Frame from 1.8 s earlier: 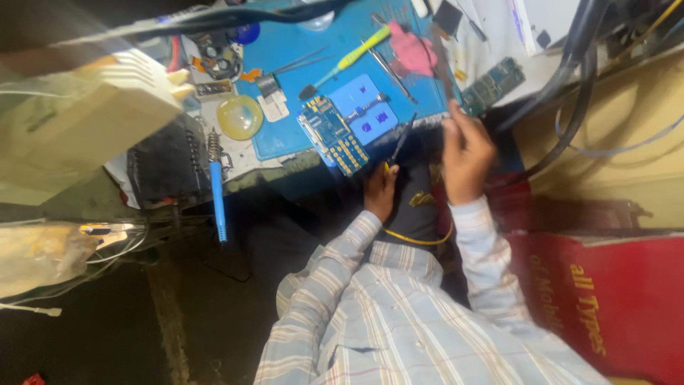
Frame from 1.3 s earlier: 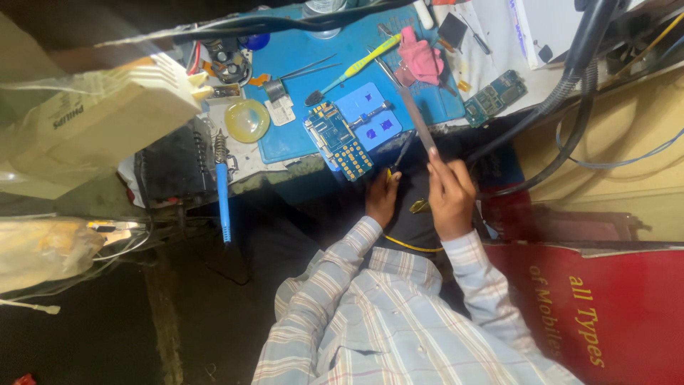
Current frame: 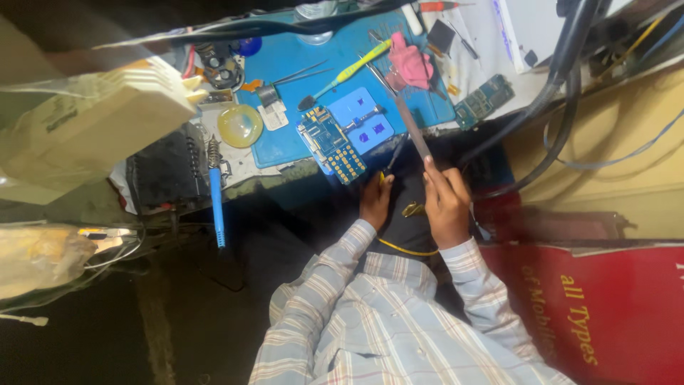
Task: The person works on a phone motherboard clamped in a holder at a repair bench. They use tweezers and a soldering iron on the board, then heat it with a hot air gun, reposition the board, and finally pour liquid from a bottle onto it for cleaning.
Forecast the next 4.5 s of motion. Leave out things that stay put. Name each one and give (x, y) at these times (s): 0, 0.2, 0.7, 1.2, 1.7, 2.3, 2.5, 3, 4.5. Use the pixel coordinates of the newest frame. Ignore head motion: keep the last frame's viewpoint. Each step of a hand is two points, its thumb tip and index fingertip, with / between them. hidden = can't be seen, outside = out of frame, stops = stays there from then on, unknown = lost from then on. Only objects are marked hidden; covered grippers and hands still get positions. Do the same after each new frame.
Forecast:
flat metal file: (414, 129) (413, 101) (436, 152) (434, 156) (421, 141) (416, 125) (425, 95) (414, 109) (420, 117)
right hand: (425, 174)/(424, 152) (429, 145)/(429, 122) (435, 190)/(442, 170) (434, 194)/(442, 176) (425, 182)/(428, 160) (423, 168)/(424, 147) (433, 150)/(436, 130) (422, 152)/(423, 131) (424, 164)/(425, 140)

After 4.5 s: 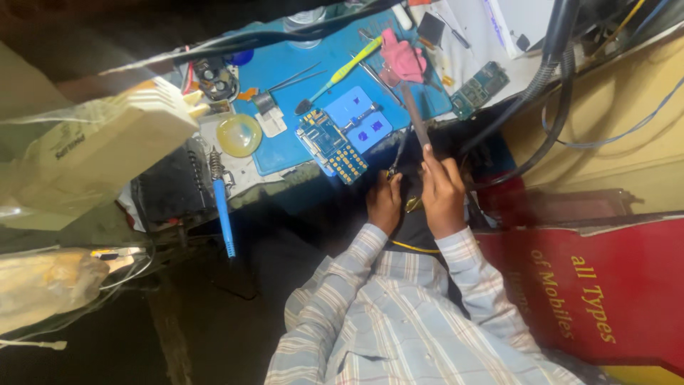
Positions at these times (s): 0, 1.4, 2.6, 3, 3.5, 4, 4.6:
flat metal file: (417, 121) (425, 132) (429, 143) (424, 141) (419, 127) (427, 143) (421, 133)
right hand: (426, 166)/(425, 143) (432, 178)/(432, 161) (433, 187)/(434, 170) (429, 183)/(429, 167) (422, 171)/(421, 155) (430, 186)/(432, 168) (425, 176)/(425, 154)

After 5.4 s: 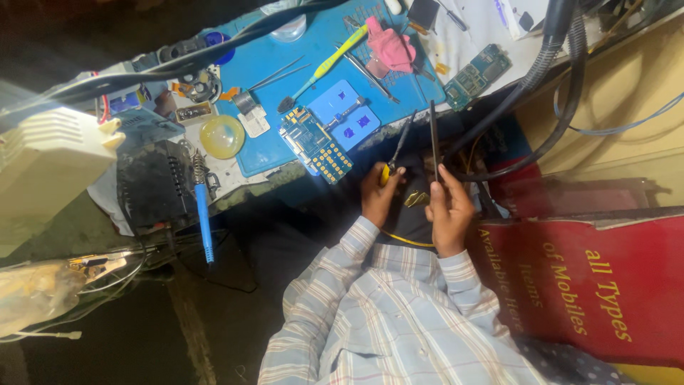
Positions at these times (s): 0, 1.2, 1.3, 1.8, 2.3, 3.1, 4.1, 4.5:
flat metal file: (435, 141) (427, 137) (425, 128) (441, 132) (429, 134) (472, 135) (416, 144) (422, 133)
yellow soldering iron: (386, 174) (390, 178) stops
right hand: (434, 187)/(438, 167) (430, 176)/(432, 155) (430, 174)/(431, 153) (440, 178)/(445, 159) (438, 178)/(440, 158) (464, 184)/(477, 163) (429, 173)/(428, 183) (432, 164)/(430, 176)

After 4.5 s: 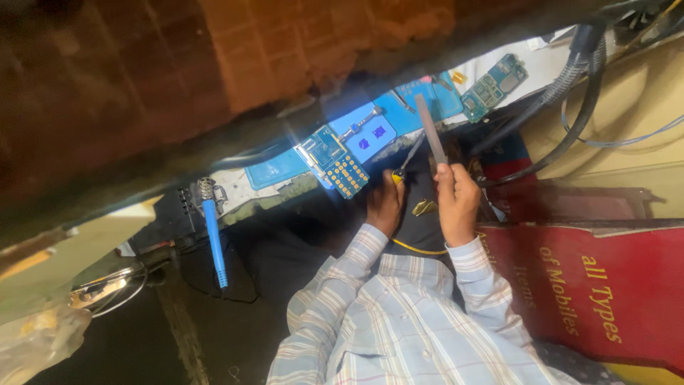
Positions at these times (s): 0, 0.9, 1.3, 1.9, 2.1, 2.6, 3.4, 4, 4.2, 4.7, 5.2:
flat metal file: (432, 135) (439, 140) (423, 134) (430, 127) (432, 137) (436, 153) (421, 146) (427, 149) (414, 120) (466, 60) (459, 51)
yellow soldering iron: (397, 179) (394, 174) (393, 175) (393, 177) (394, 176) (392, 179) (394, 183) (390, 181) (390, 181) (388, 178) (457, 234)
left hand: (402, 183)/(393, 176) (401, 179)/(391, 168) (400, 179)/(388, 165) (401, 180)/(391, 169) (402, 179)/(390, 165) (399, 185)/(385, 169) (403, 185)/(394, 175) (401, 181)/(393, 177) (403, 182)/(395, 177) (396, 181)/(394, 175) (469, 245)/(468, 225)
right hand: (442, 167)/(438, 179) (450, 171)/(444, 190) (438, 165)/(431, 185) (443, 163)/(436, 182) (441, 163)/(432, 182) (436, 178)/(423, 195) (428, 165)/(418, 185) (435, 175)/(425, 196) (434, 158)/(426, 180) (456, 105)/(487, 78) (407, 257)/(400, 256)

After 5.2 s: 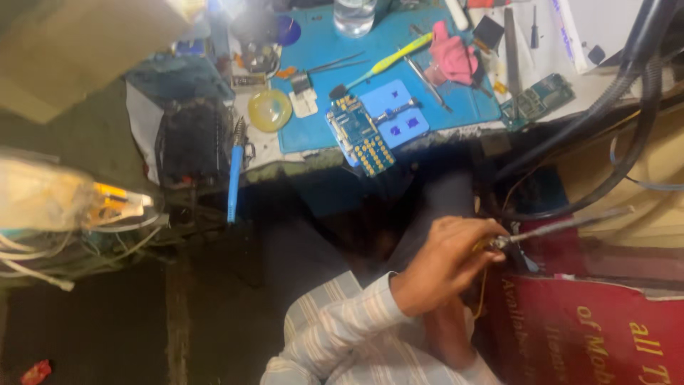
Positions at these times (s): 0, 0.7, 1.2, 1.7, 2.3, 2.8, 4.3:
yellow soldering iron: (486, 245) (497, 227) (507, 172) (482, 179) (488, 169) (462, 177) (441, 177)
left hand: (500, 259)/(500, 237) (469, 247)/(463, 208) (355, 167)/(346, 154) (358, 169)/(353, 161) (360, 166)/(355, 159) (360, 168)/(354, 164) (361, 167)/(349, 164)
right hand: (428, 280)/(420, 278) (512, 242)/(502, 205) (520, 181)/(534, 154) (473, 185)/(489, 167) (474, 167)/(492, 158) (448, 170)/(464, 159) (419, 163)/(432, 161)

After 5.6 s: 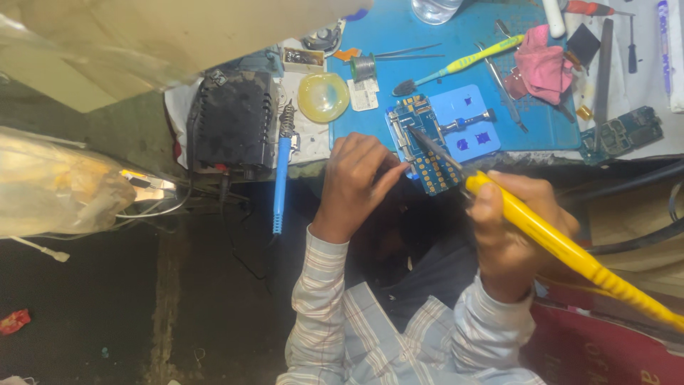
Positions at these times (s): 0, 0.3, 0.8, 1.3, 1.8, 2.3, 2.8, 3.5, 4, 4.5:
yellow soldering iron: (508, 205) (502, 204) (507, 209) (513, 212) (536, 202) (500, 189) (498, 191) (488, 188) (499, 192) (494, 190)
right hand: (487, 187)/(495, 182) (482, 188)/(493, 184) (476, 184)/(487, 179) (488, 187)/(495, 183) (522, 195)/(526, 170) (477, 171)/(482, 153) (473, 172)/(479, 155) (467, 171)/(475, 156) (478, 173)/(486, 160) (469, 171)/(478, 156)

